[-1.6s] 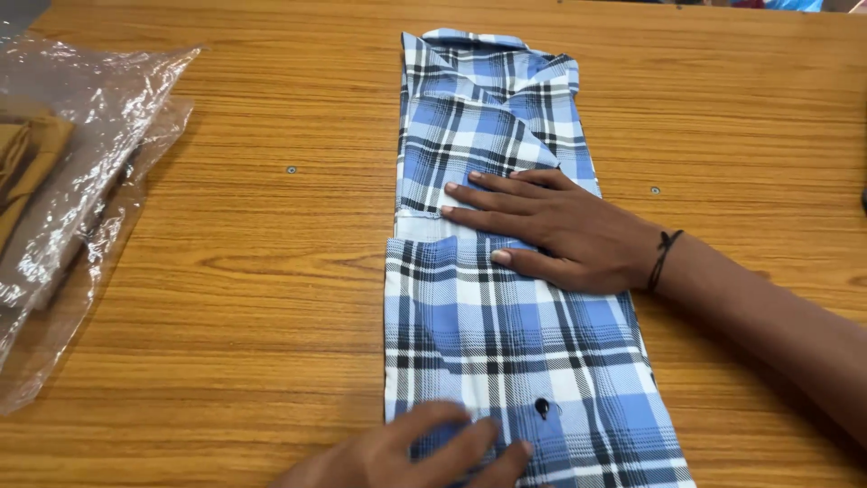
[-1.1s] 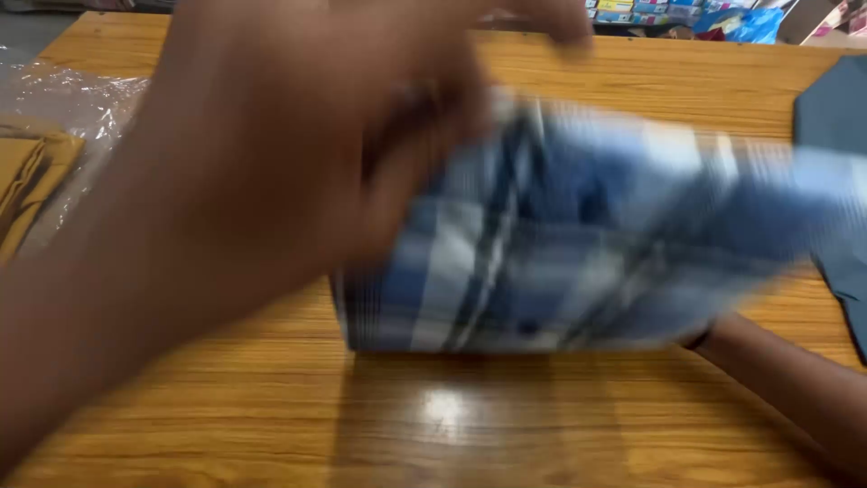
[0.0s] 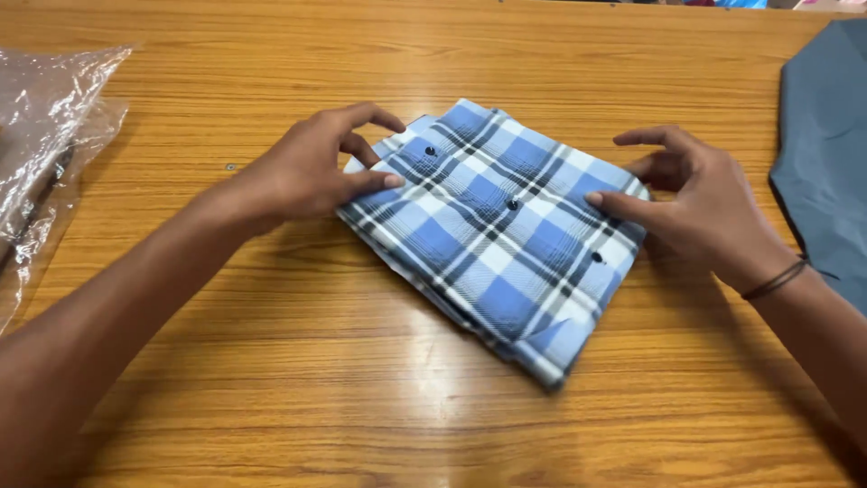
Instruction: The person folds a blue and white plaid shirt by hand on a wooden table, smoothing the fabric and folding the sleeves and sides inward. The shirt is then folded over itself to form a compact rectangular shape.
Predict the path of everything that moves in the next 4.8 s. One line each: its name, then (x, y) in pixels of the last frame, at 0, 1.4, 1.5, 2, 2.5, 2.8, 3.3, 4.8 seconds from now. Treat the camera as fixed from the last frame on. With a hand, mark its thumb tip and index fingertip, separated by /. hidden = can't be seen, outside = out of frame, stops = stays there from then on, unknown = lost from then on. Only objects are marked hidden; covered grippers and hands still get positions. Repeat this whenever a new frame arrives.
blue and white plaid shirt: (494, 233) (495, 273) (494, 295) (489, 298) (483, 309) (491, 301) (495, 285) (513, 300)
left hand: (398, 191)/(400, 139) (501, 298)/(464, 191) (481, 322)/(447, 213) (403, 294)/(401, 226) (371, 247)/(381, 210) (371, 227)/(371, 189) (404, 155)/(405, 146) (374, 312)/(372, 241)
right hand: (595, 202)/(620, 146) (534, 278)/(535, 190) (552, 291)/(531, 212) (553, 281)/(535, 210) (551, 299)/(535, 221) (477, 437)/(452, 318) (477, 430)/(460, 307) (393, 196)/(396, 183)

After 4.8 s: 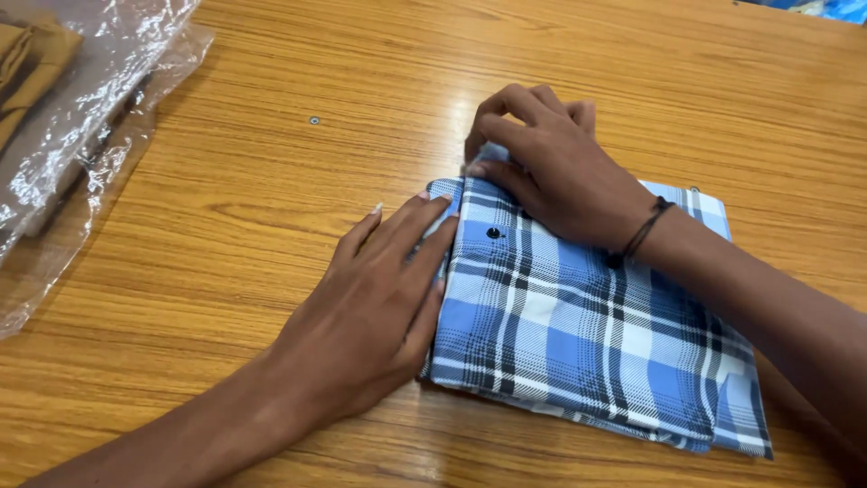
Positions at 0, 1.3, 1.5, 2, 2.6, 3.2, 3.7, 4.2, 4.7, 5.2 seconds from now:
blue and white plaid shirt: (589, 305) (578, 267) (584, 269) (600, 271) (580, 310) (582, 307) (521, 285) (507, 297) (490, 303) (494, 310)
left hand: (439, 293)/(446, 219) (518, 445)/(544, 348) (503, 428)/(542, 363) (421, 298)/(481, 298) (469, 332)/(483, 224) (445, 268)/(441, 176) (410, 244)/(386, 154) (398, 226)/(370, 143) (630, 202)/(632, 170) (671, 223)/(668, 201)
right hand: (472, 173)/(475, 159) (588, 481)/(563, 345) outside/(599, 376) (709, 476)/(677, 351) (598, 333)/(570, 233) (694, 218)/(694, 178) (673, 227)/(681, 207) (671, 253)/(685, 250) (659, 253)/(680, 226) (658, 254)/(689, 223)

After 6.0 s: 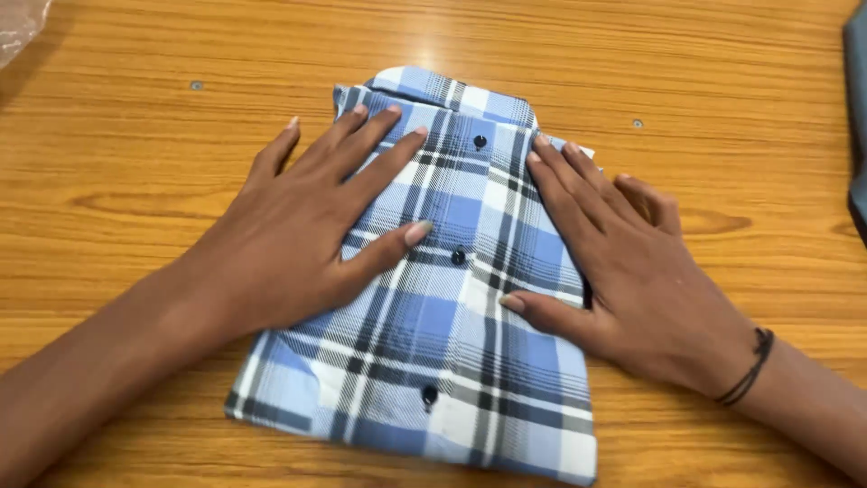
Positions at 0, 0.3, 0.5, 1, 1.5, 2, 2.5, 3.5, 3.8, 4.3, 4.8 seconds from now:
blue and white plaid shirt: (433, 274) (465, 278) (462, 278) (463, 258) (472, 252) (471, 252) (476, 237) (458, 291) (460, 294) (510, 274) (510, 287)
left hand: (416, 237)/(417, 134) (375, 287)/(375, 168) (370, 305)/(361, 159) (348, 236)/(296, 114) (433, 398)/(434, 228) (410, 393)/(438, 229) (418, 460)/(464, 297) (456, 376)/(471, 230) (449, 390)/(465, 247) (420, 356)/(440, 248) (446, 401)/(454, 294)
right hand: (516, 299)/(547, 155) (549, 286)/(574, 125) (548, 290)/(562, 126) (546, 257)/(582, 121) (525, 370)/(510, 212) (530, 378)/(521, 217) (612, 312)/(589, 184) (519, 316)/(511, 193) (516, 321)/(500, 204) (601, 255)/(627, 133) (590, 211)/(600, 152)

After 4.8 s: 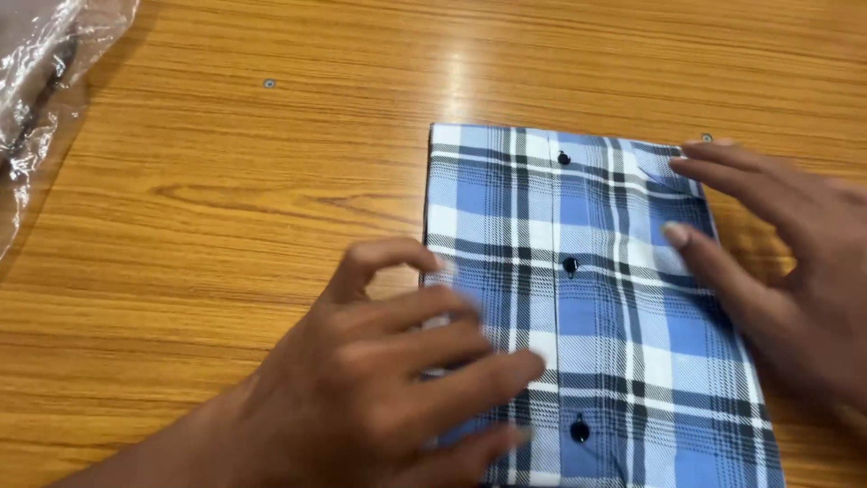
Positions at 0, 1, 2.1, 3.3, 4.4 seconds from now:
blue and white plaid shirt: (585, 312) (572, 311) (579, 319) (579, 322) (591, 250)
left hand: (520, 435)/(528, 316) (589, 272)/(549, 146) (573, 393)/(569, 245) (480, 304)/(498, 161) (526, 355)/(477, 257)
right hand: (675, 235)/(688, 171) (579, 278)/(587, 151) (583, 370)/(595, 227) (648, 300)/(651, 174) (723, 280)/(708, 222)

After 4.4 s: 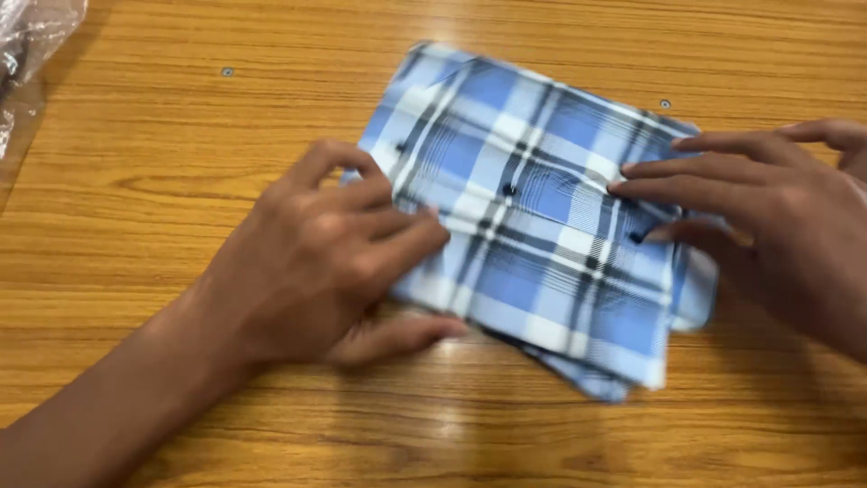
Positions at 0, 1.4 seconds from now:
blue and white plaid shirt: (531, 220) (511, 279)
left hand: (468, 322)/(422, 236) (489, 305)/(477, 173)
right hand: (659, 237)/(641, 184) (545, 272)/(573, 134)

